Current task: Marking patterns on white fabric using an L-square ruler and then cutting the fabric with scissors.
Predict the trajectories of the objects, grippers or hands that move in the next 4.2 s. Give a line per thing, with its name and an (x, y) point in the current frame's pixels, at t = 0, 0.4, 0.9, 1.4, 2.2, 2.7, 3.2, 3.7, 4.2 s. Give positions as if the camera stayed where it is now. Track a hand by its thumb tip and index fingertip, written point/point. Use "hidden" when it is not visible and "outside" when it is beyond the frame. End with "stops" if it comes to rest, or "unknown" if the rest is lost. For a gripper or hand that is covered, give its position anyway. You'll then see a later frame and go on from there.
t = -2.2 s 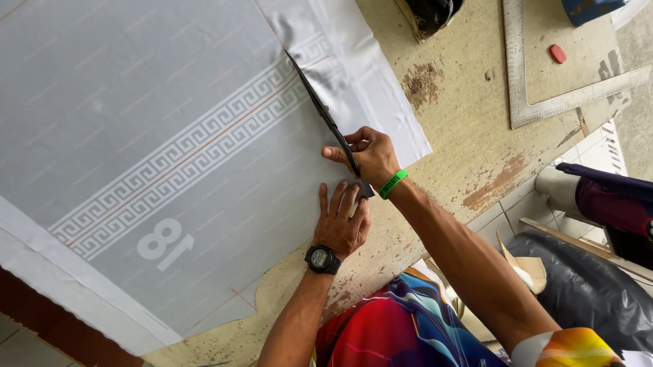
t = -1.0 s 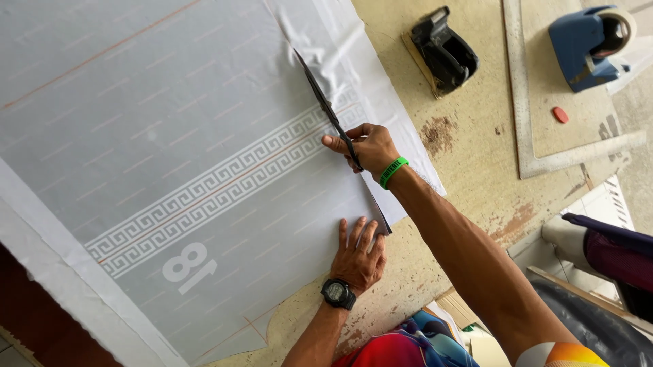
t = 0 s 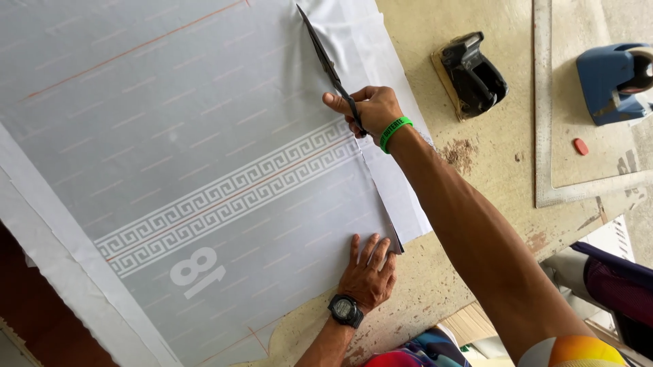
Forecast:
black tailor scissors: (335, 76) (325, 58) (318, 31) (300, 3) outside outside outside outside (540, 290)
white fabric strip: (393, 183) (393, 183) (393, 183) (393, 183) (393, 183) (393, 183) (393, 183) (400, 109) (449, 160)
left hand: (393, 269)/(394, 256) (393, 270)/(392, 256) (393, 269)/(392, 257) (394, 272)/(392, 256) (396, 189)/(394, 166) (385, 140)/(366, 113) (380, 148)/(374, 129) (409, 193)/(417, 179) (408, 171)/(416, 154)
right hand: (324, 95)/(351, 105) (315, 73)/(341, 88) (300, 36)/(332, 59) (284, 16)/(319, 35) outside outside outside outside (552, 356)/(548, 329)

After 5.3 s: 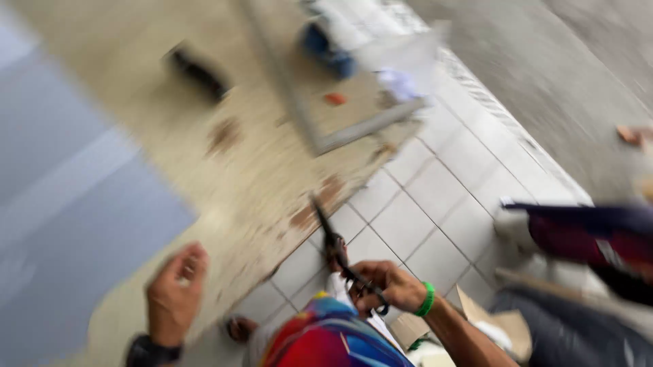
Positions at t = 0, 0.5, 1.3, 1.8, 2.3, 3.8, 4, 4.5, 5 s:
black tailor scissors: (335, 247) (170, 353) outside outside outside outside outside outside outside
left hand: (200, 264)/(197, 255) outside outside outside outside outside outside outside outside
right hand: (358, 310)/(343, 283) outside outside outside outside outside/(12, 360) outside/(4, 361) outside outside

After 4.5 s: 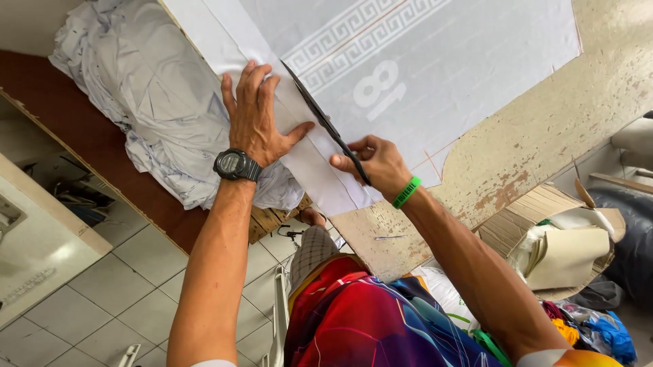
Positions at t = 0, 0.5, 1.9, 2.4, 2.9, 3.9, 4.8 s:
black tailor scissors: (323, 120) (299, 86) (239, 1) outside outside outside outside
left hand: (313, 122)/(277, 80) (311, 122)/(275, 85) (250, 39)/outside (251, 42)/outside outside outside outside
right hand: (332, 159)/(347, 155) (304, 123)/(326, 122) (235, 35)/(274, 47) outside/(240, 1) outside outside outside

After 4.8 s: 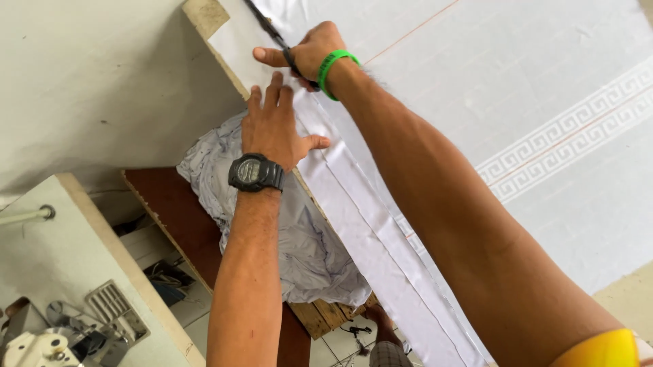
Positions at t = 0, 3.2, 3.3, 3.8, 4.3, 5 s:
black tailor scissors: (270, 30) outside outside outside outside outside
long white fabric strip: (347, 219) outside outside outside hidden hidden
left hand: (328, 142)/(286, 88) outside outside outside outside outside
right hand: (250, 50)/(301, 63) outside outside outside outside outside

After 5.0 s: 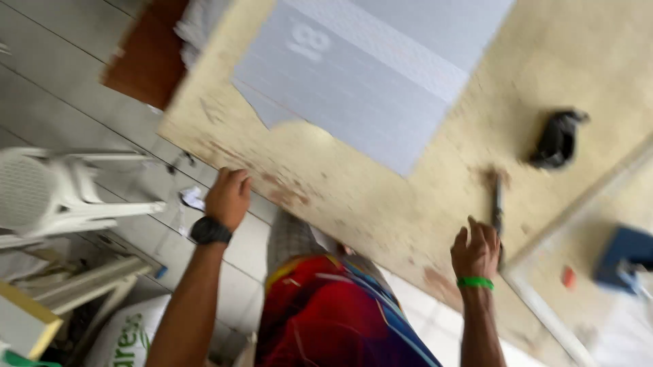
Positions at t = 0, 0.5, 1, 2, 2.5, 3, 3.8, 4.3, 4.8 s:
grey and white printed fabric panel: (372, 56) (396, 52) (388, 51) (340, 109) (345, 103) (346, 93) (353, 80) stops
left hand: (251, 181)/(253, 178) (259, 108)/(263, 104) (251, 97)/(254, 98) (255, 45)/(253, 49) (258, 43)/(255, 42) (294, 70)/(296, 64) (263, 140)/(265, 121) (256, 175)/(246, 144) (235, 252)/(235, 236)
right hand: (466, 234)/(471, 222) (427, 207)/(421, 187) (417, 195)/(416, 190) (432, 148)/(434, 153) (425, 155)/(427, 152) (353, 196)/(362, 193) unknown

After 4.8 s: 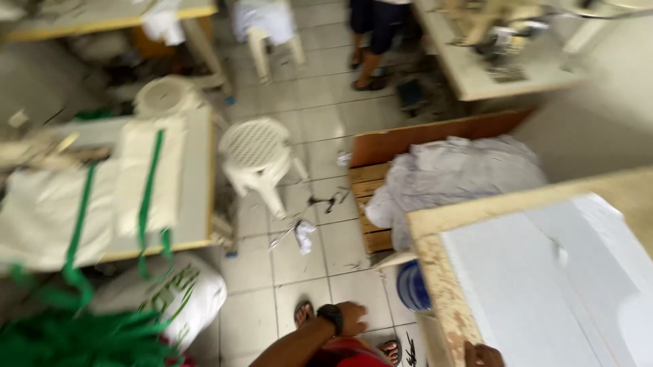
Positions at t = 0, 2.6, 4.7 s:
right hand: (459, 349)/(460, 342) outside outside

